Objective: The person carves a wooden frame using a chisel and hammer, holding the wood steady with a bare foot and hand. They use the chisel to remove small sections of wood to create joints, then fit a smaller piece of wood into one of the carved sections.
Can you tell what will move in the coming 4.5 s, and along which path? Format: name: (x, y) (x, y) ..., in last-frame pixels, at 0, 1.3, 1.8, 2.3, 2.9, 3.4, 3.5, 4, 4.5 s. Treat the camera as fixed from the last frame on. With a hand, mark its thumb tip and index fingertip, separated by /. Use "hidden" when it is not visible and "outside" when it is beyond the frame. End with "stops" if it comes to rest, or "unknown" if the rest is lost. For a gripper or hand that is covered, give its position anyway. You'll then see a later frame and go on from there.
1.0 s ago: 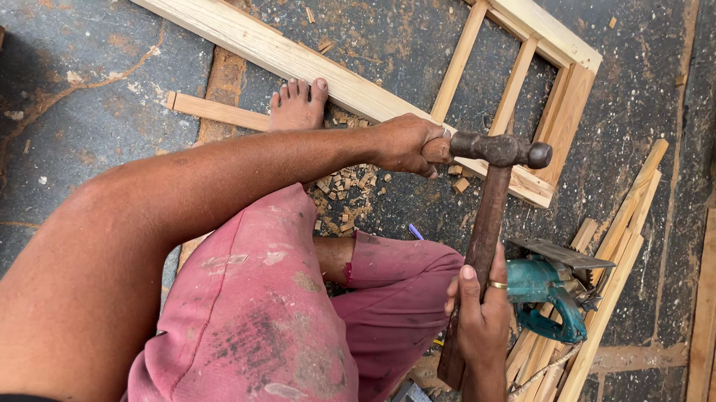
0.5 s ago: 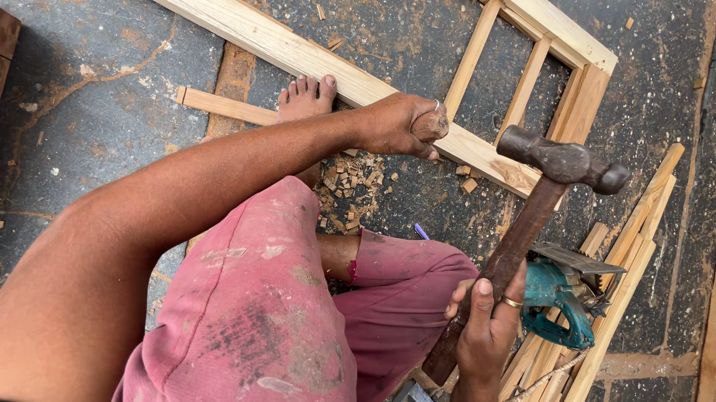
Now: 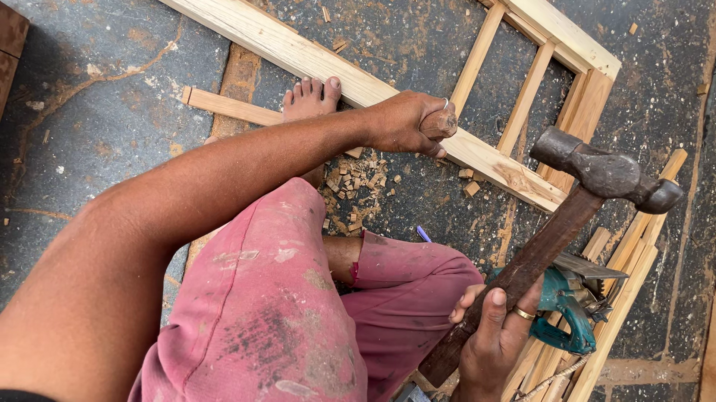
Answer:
ball-peen hammer with wooden handle: (548, 243) (590, 224) (436, 238) (431, 228) stops
chisel with wooden handle: (434, 128) (408, 119) (358, 33) (164, 96) (181, 84) (186, 87) (184, 84) (342, 19) (386, 79)
left hand: (439, 161)/(444, 131) (422, 153)/(422, 128) (397, 24)/(373, 24) (232, 117)/(228, 89) (241, 120)/(241, 100) (236, 120)/(239, 106) (236, 120)/(240, 105) (368, 29)/(362, 11) (423, 73)/(412, 60)
right hand: (501, 291)/(535, 258) (500, 262)/(549, 231) (422, 250)/(433, 223) (408, 158)/(408, 145) (351, 153)/(352, 130) (350, 152)/(351, 137) (350, 154)/(352, 138) (375, 95)/(386, 55) (374, 127)/(379, 125)

